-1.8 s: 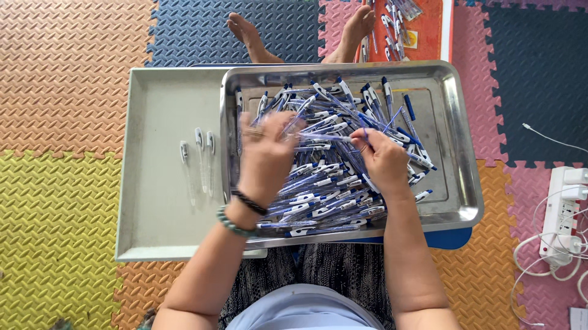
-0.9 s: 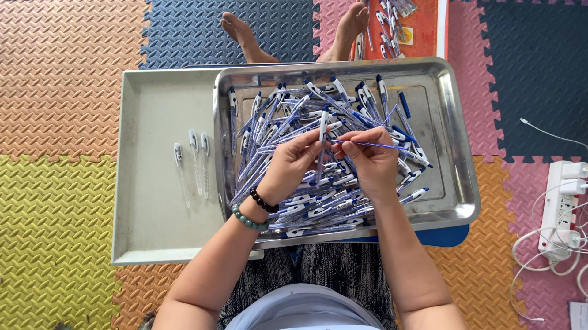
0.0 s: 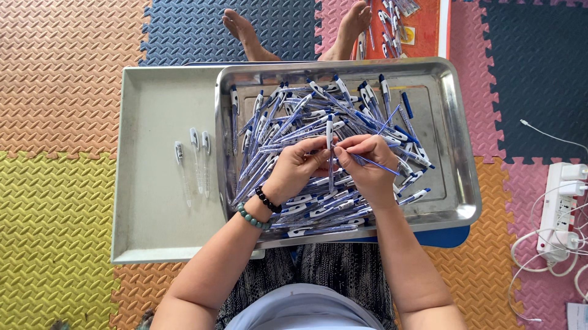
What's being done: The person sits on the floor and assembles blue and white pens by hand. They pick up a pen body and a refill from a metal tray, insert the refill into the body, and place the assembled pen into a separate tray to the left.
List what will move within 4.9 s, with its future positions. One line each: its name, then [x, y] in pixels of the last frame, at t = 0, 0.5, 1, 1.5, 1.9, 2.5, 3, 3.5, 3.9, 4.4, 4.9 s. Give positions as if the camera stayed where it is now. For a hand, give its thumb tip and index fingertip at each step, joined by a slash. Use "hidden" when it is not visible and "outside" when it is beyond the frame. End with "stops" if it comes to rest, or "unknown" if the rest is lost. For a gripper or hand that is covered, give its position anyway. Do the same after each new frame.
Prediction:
clear pen with white clip: [330, 154] [329, 154] [329, 155] [333, 168] [335, 173] [335, 177] [328, 182] [331, 187] [323, 207] [317, 180] [202, 145]
thin blue refill: [369, 160] [368, 159] [367, 160] [377, 146] [385, 146] [389, 144] [401, 142] [378, 141] [383, 145] [389, 145] [381, 153]
dark blue pen plunger: [330, 118] [329, 120] [329, 120] [347, 132] [352, 135] [358, 139] [364, 119] hidden hidden hidden hidden
blue ink refill: hidden hidden hidden hidden hidden hidden hidden [340, 145] [350, 134] [360, 122] [386, 122]
left hand: [330, 152]/[335, 139] [329, 153]/[333, 142] [331, 152]/[334, 141] [335, 164]/[342, 148] [336, 171]/[343, 156] [338, 176]/[347, 162] [331, 173]/[336, 145] [334, 179]/[342, 153] [334, 184]/[348, 174] [331, 178]/[337, 174] [196, 153]/[192, 131]
right hand: [334, 151]/[351, 155] [333, 149]/[350, 154] [332, 148]/[348, 154] [348, 139]/[350, 131] [356, 137]/[352, 144] [364, 132]/[352, 130] [372, 125]/[367, 126] [347, 134]/[343, 153] [349, 142]/[348, 150] [352, 136]/[355, 148] [334, 149]/[333, 143]

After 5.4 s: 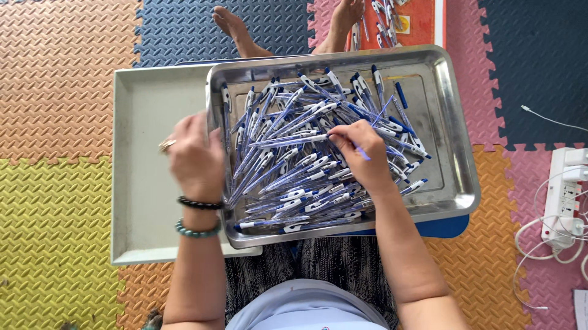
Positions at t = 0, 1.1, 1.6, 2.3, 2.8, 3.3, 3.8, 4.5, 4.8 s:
clear pen with white clip: [292, 140] [321, 162] [321, 172] [320, 168] [320, 169] [321, 170] [320, 176] stops
thin blue refill: [360, 151] [376, 140] [371, 151] [361, 157] [360, 157] [359, 156] [367, 125] [393, 103] [377, 110]
dark blue pen plunger: hidden hidden hidden hidden hidden [322, 125] [327, 126] [351, 109] [345, 134]
left hand: [217, 133]/[205, 113] [322, 159]/[326, 136] [322, 166]/[323, 136] [321, 160]/[319, 135] [322, 161]/[319, 134] [323, 161]/[321, 135] [323, 165]/[326, 142] [325, 168]/[330, 145] [320, 162]/[320, 130]
right hand: [330, 136]/[329, 135] [353, 142]/[355, 142] [343, 153]/[351, 150] [331, 153]/[341, 151] [329, 152]/[338, 151] [329, 151]/[339, 152] [326, 124]/[329, 132] [360, 93]/[349, 98] [344, 122]/[348, 126]

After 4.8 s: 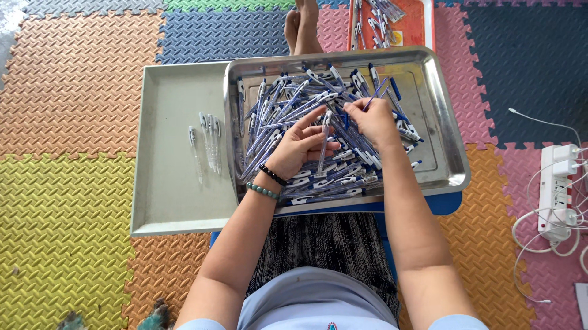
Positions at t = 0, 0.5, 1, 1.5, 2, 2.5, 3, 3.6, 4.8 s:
clear pen with white clip: [324, 141] [308, 136] [297, 132] [322, 131] [312, 128] [186, 134] [177, 160] stops
clear pen with white clip: hidden hidden hidden hidden hidden [296, 120] [295, 120] [310, 125] [317, 143]
thin blue refill: [375, 94] [367, 108] [368, 116] [387, 114] [395, 112] [394, 114] [372, 113] [368, 121] [355, 143]
blue ink refill: hidden hidden [332, 129] [347, 125] [350, 116] hidden hidden hidden hidden
left hand: [325, 135]/[325, 109] [314, 125]/[325, 122] [308, 120]/[318, 124] [330, 129]/[335, 125] [331, 142]/[329, 131] [187, 148]/[182, 127] [265, 129]/[266, 125] [307, 123]/[314, 107] [318, 136]/[323, 120]
right hand: [346, 106]/[349, 110] [337, 111]/[333, 117] [336, 121]/[336, 126] [350, 113]/[355, 114] [360, 116]/[364, 116] [379, 111]/[376, 131] [363, 123]/[367, 133] [347, 126]/[353, 120] [328, 133]/[341, 136]

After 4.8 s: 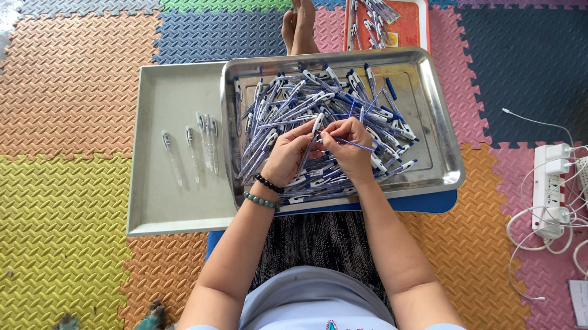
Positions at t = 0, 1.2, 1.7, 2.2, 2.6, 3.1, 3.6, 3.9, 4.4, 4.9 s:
clear pen with white clip: [311, 142] [314, 142] [317, 140] [322, 143] [329, 146] [329, 144] [329, 144] [329, 147] [322, 150] [319, 150]
thin blue refill: [349, 142] [348, 147] [375, 131] [372, 125] [378, 121] [375, 123] [374, 124] [381, 119] [402, 118] [382, 121]
dark blue pen plunger: hidden hidden [335, 112] hidden hidden hidden [344, 117] [350, 115] [370, 108] hidden
left hand: [312, 136]/[317, 119] [316, 137]/[319, 120] [319, 135]/[323, 123] [325, 141]/[327, 128] [331, 152]/[330, 137] [332, 152]/[330, 137] [331, 151]/[330, 138] [331, 154]/[331, 140] [328, 154]/[331, 129] [322, 150]/[331, 128]
right hand: [323, 132]/[335, 135] [322, 135]/[333, 139] [346, 115]/[357, 112] [340, 111]/[342, 120] [345, 108]/[349, 120] [345, 110]/[341, 116] [344, 112]/[339, 114] [358, 102]/[349, 103] [385, 98]/[377, 97] [357, 108]/[356, 117]

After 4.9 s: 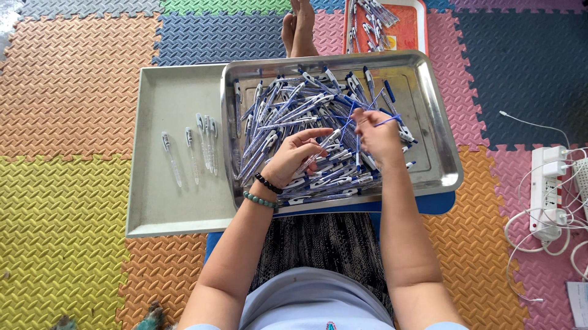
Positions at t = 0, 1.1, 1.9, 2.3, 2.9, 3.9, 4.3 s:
clear pen with white clip: [319, 150] [316, 146] [190, 141] [189, 153] stops
clear pen with white clip: hidden hidden [294, 146] [294, 146] [304, 131] [316, 137] [317, 138]
thin blue refill: [381, 122] [409, 122] [394, 110] [393, 109] [377, 115] [350, 131] [351, 133]
blue ink refill: [347, 121] [366, 118] [401, 99] stops
left hand: [322, 151]/[331, 128] [331, 143]/[331, 139] [208, 146]/[194, 130] [242, 133]/[244, 125] [300, 141]/[299, 138] [315, 136]/[322, 125] [317, 136]/[324, 125]
right hand: [357, 109]/[355, 118] [394, 98]/[389, 109] [391, 101]/[389, 107] [400, 104]/[393, 105] [370, 118]/[369, 119] [326, 131]/[336, 129] [328, 129]/[339, 130]

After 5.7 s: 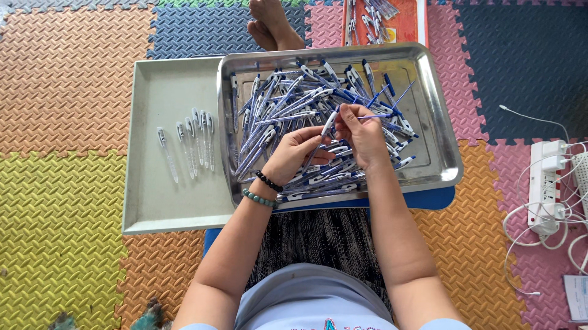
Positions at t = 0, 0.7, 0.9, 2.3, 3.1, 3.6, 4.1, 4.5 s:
clear pen with white clip: [321, 138] [320, 146] [318, 146] [312, 162] [275, 122] [232, 136] [196, 147] [196, 147]
clear pen with white clip: hidden hidden hidden hidden [306, 141] [306, 141] [311, 139] [313, 115]
thin blue refill: [369, 116] [395, 104] [391, 103] [367, 100] [369, 103] [372, 106] [373, 115] [372, 114]
dark blue pen plunger: [338, 108] [361, 105] [356, 122] hidden hidden hidden hidden hidden
left hand: [322, 137]/[330, 127] [320, 143]/[330, 130] [319, 141]/[328, 123] [321, 151]/[329, 139] [283, 126]/[280, 109] [215, 124]/[207, 113] [314, 146]/[311, 137] [310, 119]/[311, 112]
right hand: [342, 105]/[339, 111] [367, 94]/[360, 98] [357, 104]/[359, 111] [366, 101]/[357, 100] [356, 108]/[355, 111] [363, 110]/[363, 118] [361, 112]/[365, 114] [358, 111]/[366, 111]

